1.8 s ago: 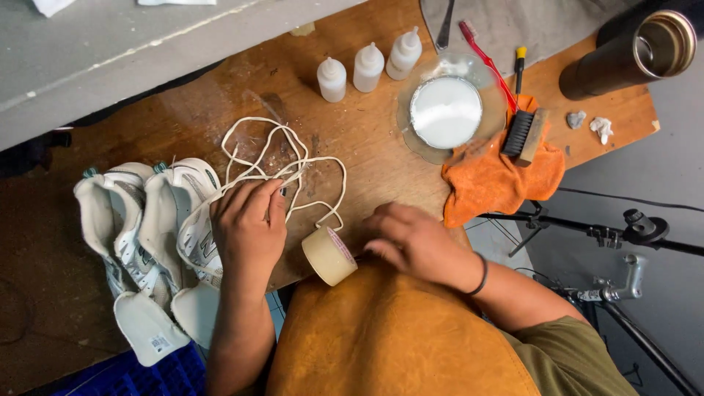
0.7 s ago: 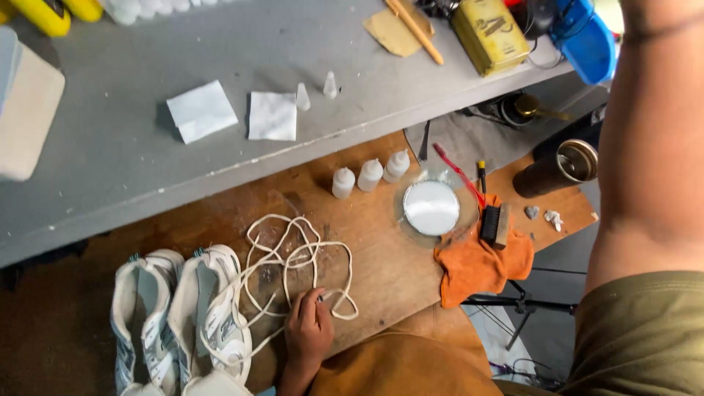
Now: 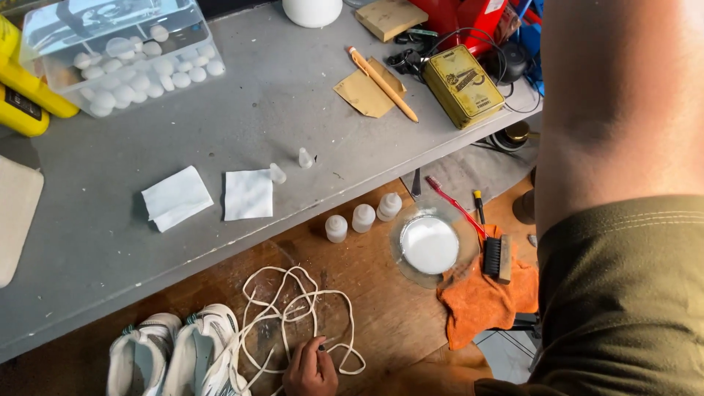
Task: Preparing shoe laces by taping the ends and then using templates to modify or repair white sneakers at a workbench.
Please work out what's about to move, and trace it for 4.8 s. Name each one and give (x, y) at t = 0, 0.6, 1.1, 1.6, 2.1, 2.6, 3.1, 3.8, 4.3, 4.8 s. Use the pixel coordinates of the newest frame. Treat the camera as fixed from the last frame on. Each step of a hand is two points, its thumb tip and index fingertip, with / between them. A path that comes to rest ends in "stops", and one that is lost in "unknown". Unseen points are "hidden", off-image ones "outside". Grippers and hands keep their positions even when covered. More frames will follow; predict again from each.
wooden brush with black bristles: (497, 257) (497, 257) (497, 257) (497, 257) (497, 257) (497, 257) (497, 257) (497, 257) (506, 249) (504, 213)
orange cloth: (484, 295) (484, 295) (480, 291) (462, 292) (465, 291) (465, 291) (465, 291) (504, 279) (494, 277) (494, 277)
left hand: (312, 348)/(325, 338) (320, 347)/(328, 339) (318, 346)/(327, 337) (323, 347)/(330, 339) (325, 347)/(333, 339) (326, 347)/(334, 339) (327, 349)/(336, 339) stops

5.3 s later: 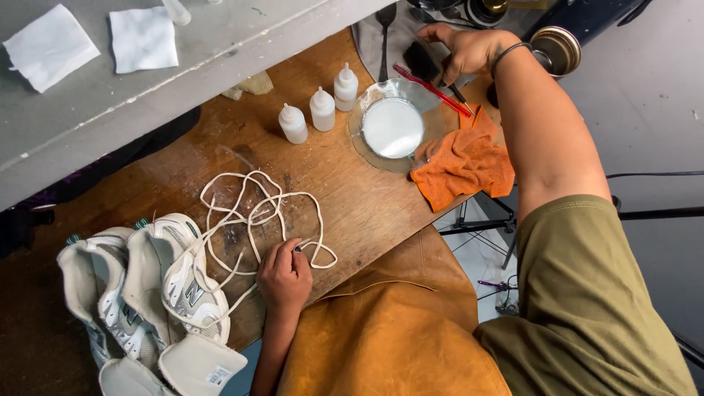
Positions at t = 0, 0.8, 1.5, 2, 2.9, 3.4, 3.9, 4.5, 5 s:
orange cloth: (464, 165) (464, 165) (464, 165) (465, 159) (444, 191) stops
white sneaker: (178, 286) (178, 286) (178, 286) (178, 286) (178, 286) (178, 286) (164, 294) (166, 300) (166, 300)
tangled white shoelaces: (262, 215) (264, 213) (259, 221) (254, 225) (232, 248) (234, 254) (228, 279) (231, 274) (237, 262)
left hand: (292, 251)/(299, 242) (294, 249)/(302, 242) (293, 254)/(294, 245) (296, 253)/(296, 246) (294, 275)/(297, 267) (230, 319)/(215, 307) (173, 307)/(168, 298) (360, 294)/(345, 265) (326, 325)/(325, 317)
right hand: (446, 84)/(419, 35) (477, 91)/(472, 92) (463, 118)/(460, 114) (438, 187)/(431, 177) (319, 266)/(306, 253) (376, 234)/(379, 229) (382, 291)/(368, 283) (377, 290)/(374, 281) (349, 317)/(350, 294)

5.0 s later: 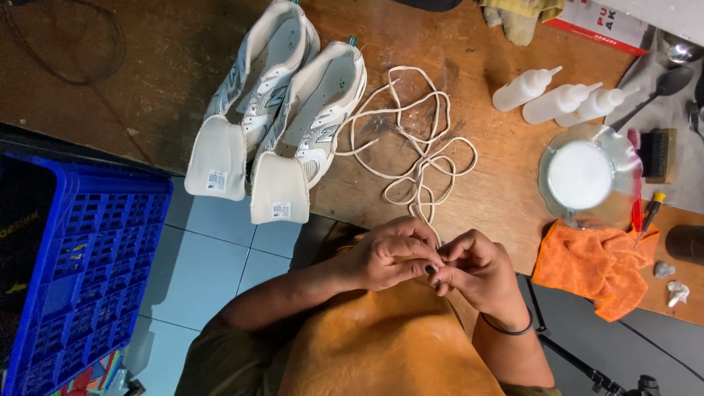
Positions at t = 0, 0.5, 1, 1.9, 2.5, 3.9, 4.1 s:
white sneaker: (317, 119) (323, 110) (307, 112) (438, 178) (456, 187) (443, 189) (443, 189)
tangled white shoelaces: (418, 148) (418, 147) (410, 124) (344, 93) (347, 90) (334, 97) (334, 97)
left hand: (433, 265)/(441, 259) (326, 156)/(320, 128) (285, 147)/(280, 143) (443, 200)/(440, 204) (369, 78)/(383, 71) (279, 263)/(296, 242) (356, 245)/(389, 242)
right hand: (433, 276)/(451, 261) (591, 296)/(605, 300) (387, 177)/(392, 157) (468, 251)/(491, 213) (460, 205)/(494, 177) (479, 297)/(462, 270) (468, 308)/(445, 294)

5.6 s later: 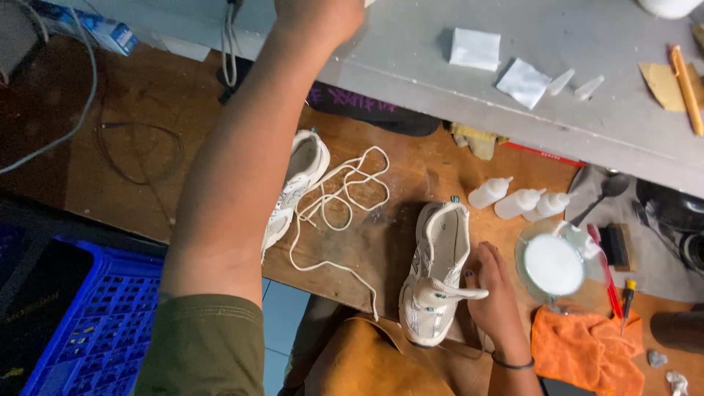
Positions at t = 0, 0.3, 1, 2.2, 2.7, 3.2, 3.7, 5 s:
curved white template sheet: hidden hidden (402, 214) (362, 218) (347, 218) (338, 206) (363, 217) (349, 236)
curved white template sheets: hidden hidden (451, 247) (464, 248) (401, 160) (327, 48) hidden outside
right hand: (472, 275)/(476, 248) (489, 277)/(490, 256) (476, 310)/(465, 292) (494, 275)/(493, 269) (467, 169)/(513, 120) (397, 55)/(410, 66) (400, 231)/(404, 173) (405, 237)/(399, 219)

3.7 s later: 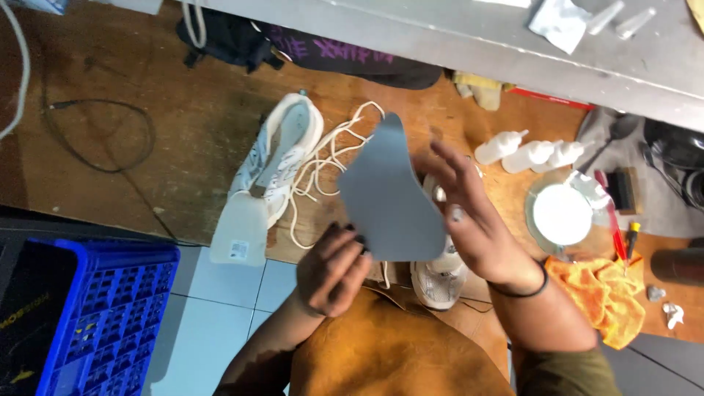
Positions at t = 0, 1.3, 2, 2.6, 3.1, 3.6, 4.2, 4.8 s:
curved white template sheet: (391, 198) (374, 219) (383, 213) (405, 223) (380, 225) (373, 230) (372, 224) (352, 188)
left hand: (367, 258)/(364, 256) (343, 217)/(320, 172) (350, 203)/(347, 170) (397, 252)/(400, 194) (378, 248)/(394, 186) (367, 245)/(388, 187) (362, 210)/(373, 184) (369, 234)/(352, 205)
right hand: (446, 218)/(438, 147) (435, 215)/(428, 196) (431, 220)/(423, 195) (430, 227)/(416, 193) (414, 228)/(408, 191) (417, 216)/(411, 199) (418, 224)/(403, 198) (391, 211)/(390, 180)

